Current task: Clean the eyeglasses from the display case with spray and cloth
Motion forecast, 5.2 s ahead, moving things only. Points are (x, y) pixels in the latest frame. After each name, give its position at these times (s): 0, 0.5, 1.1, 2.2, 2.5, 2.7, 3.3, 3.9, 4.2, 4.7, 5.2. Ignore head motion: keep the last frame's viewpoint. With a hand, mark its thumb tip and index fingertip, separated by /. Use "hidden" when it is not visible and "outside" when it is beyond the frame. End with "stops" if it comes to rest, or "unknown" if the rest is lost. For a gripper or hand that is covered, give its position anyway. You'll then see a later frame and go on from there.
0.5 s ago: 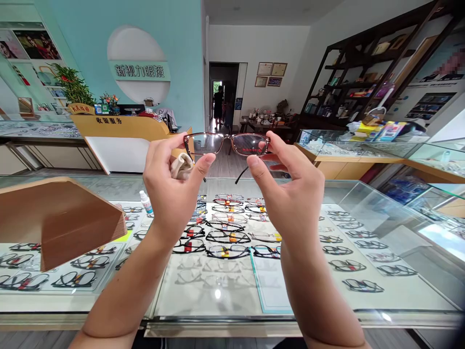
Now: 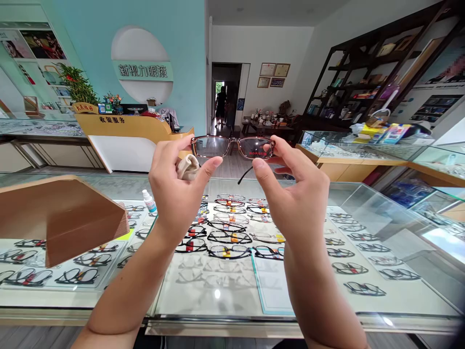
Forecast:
beige cleaning cloth: (187, 168) (187, 169) (189, 169) (186, 168) (175, 161) (175, 161) (179, 163) stops
left hand: (221, 158)/(200, 143) (223, 159)/(199, 143) (227, 160)/(200, 144) (223, 160)/(196, 141) (213, 157)/(191, 137) (212, 157)/(192, 138) (214, 158)/(196, 145) (215, 158)/(197, 146) (214, 158)/(192, 140) stops

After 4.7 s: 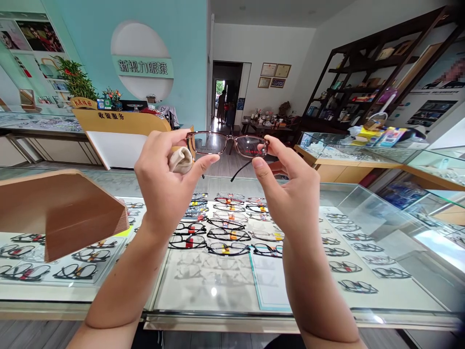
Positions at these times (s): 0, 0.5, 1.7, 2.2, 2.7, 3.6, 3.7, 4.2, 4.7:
dark tortoiseshell eyeglasses with yellow tag: (230, 143) (231, 144) (230, 140) (235, 144) (236, 145) (240, 147) (242, 149) (244, 152) (243, 166)
beige cleaning cloth: (181, 160) (181, 160) (184, 166) (187, 171) (188, 170) (194, 170) (195, 171) (198, 173) (203, 173)
left hand: (219, 156)/(194, 136) (220, 157)/(195, 139) (222, 163)/(181, 121) (226, 169)/(182, 126) (227, 171)/(183, 122) (233, 173)/(194, 124) (237, 175)/(195, 124) (237, 179)/(199, 128) (242, 185)/(221, 138)
right hand: (254, 160)/(258, 136) (254, 160)/(257, 137) (271, 158)/(276, 123) (294, 149)/(276, 129) (294, 149)/(270, 133) (296, 151)/(271, 129) (296, 151)/(272, 128) (297, 147)/(274, 142) (263, 157)/(256, 161)

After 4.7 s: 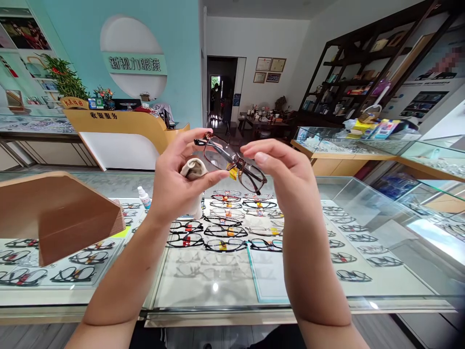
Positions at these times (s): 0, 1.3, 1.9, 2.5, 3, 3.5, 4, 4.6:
dark tortoiseshell eyeglasses with yellow tag: (234, 163) (221, 147) (271, 210) (264, 219) stops
clear gray eyeglasses with red tag: hidden hidden hidden hidden hidden hidden (264, 201) (255, 170)
beige cleaning cloth: (193, 171) (199, 170) (258, 206) hidden hidden hidden hidden (221, 196)
left hand: (233, 182)/(211, 134) (229, 159)/(219, 163) (260, 210)/(255, 213) (259, 219)/(256, 215) (262, 221)/(257, 219) (262, 213)/(257, 208) (263, 211)/(261, 208) (251, 174)/(245, 176)
right hand: (254, 153)/(248, 157) (225, 170)/(216, 164) (315, 189)/(326, 201) (309, 191)/(321, 201) (306, 191)/(318, 201) (306, 192)/(319, 202) (304, 191)/(316, 202) (301, 187)/(317, 202)

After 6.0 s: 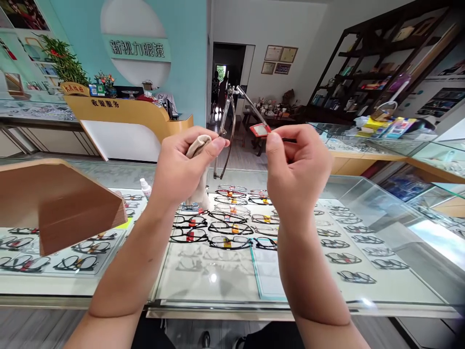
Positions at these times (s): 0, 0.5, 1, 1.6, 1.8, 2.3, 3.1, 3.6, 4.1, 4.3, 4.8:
clear gray eyeglasses with red tag: (227, 134) (237, 143) (230, 132) (220, 123) (229, 130) (246, 135) (264, 127) (259, 128) (257, 133) (246, 137) (219, 149)
beige cleaning cloth: (198, 160) (209, 161) (203, 158) (198, 152) (206, 156) (207, 180) (187, 202) stops
small white spray bottle: (146, 188) (146, 188) (146, 188) (146, 188) (146, 188) (146, 188) (146, 188) (147, 192) (158, 175) (163, 167) (198, 137)
left hand: (229, 137)/(221, 147) (249, 150)/(229, 162) (241, 137)/(227, 150) (228, 129)/(218, 140) (238, 138)/(224, 147) (232, 136)/(221, 139) (191, 173)/(186, 170) (162, 179)/(153, 177) unknown
right hand: (271, 133)/(268, 144) (247, 143)/(270, 107) (262, 154)/(272, 98) (246, 160)/(238, 136) (221, 165)/(221, 140) (228, 153)/(226, 138) (246, 149)/(244, 130) (244, 151)/(242, 134) (242, 153)/(240, 137) (235, 159)/(230, 145) (209, 175)/(204, 162)

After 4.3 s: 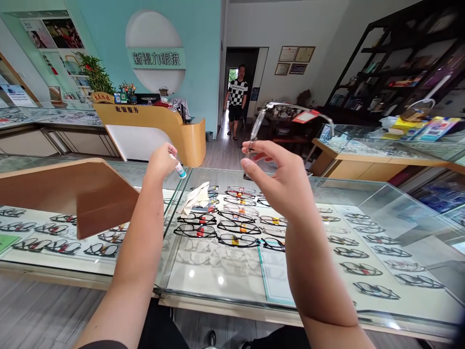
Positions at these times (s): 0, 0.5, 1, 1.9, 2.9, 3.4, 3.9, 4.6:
clear gray eyeglasses with red tag: (254, 141) (229, 152) (224, 154) (233, 151) (237, 146) (244, 146) stops
small white spray bottle: (178, 167) (214, 137) (220, 130) (207, 145) (210, 140) (200, 147) (177, 163) (174, 174)
left hand: (178, 161)/(175, 154) (209, 131)/(191, 123) (214, 126)/(207, 120) (186, 108)/(216, 141) (214, 133)/(210, 165) (195, 125)/(203, 150) (182, 167)/(181, 164) (179, 177)/(175, 169)
right hand: (243, 161)/(239, 148) (220, 174)/(216, 163) (212, 180)/(208, 166) (224, 171)/(216, 162) (236, 149)/(226, 148) (242, 144)/(232, 145) stops

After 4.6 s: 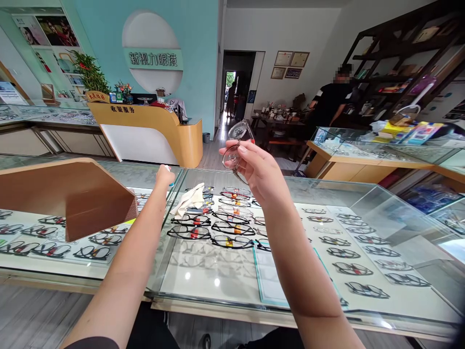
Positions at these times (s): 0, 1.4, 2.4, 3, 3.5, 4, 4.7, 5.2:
clear gray eyeglasses with red tag: (236, 146) (239, 144) (234, 143) (240, 139) (239, 136) (238, 141) (235, 141) (239, 141)
beige cleaning cloth: (190, 199) (204, 177) (223, 177) (239, 171) (233, 164) (242, 167) (238, 169) (248, 176)
left hand: (174, 178)/(170, 170) (216, 151)/(211, 161) (232, 146)/(232, 165) (248, 164)/(244, 167) (252, 154)/(241, 157) (236, 142)/(236, 161) (253, 156)/(240, 159) (236, 144)/(237, 162)
right hand: (235, 146)/(225, 146) (238, 145)/(229, 146) (233, 151)/(222, 144) (246, 144)/(230, 140) (242, 141)/(225, 138) stops

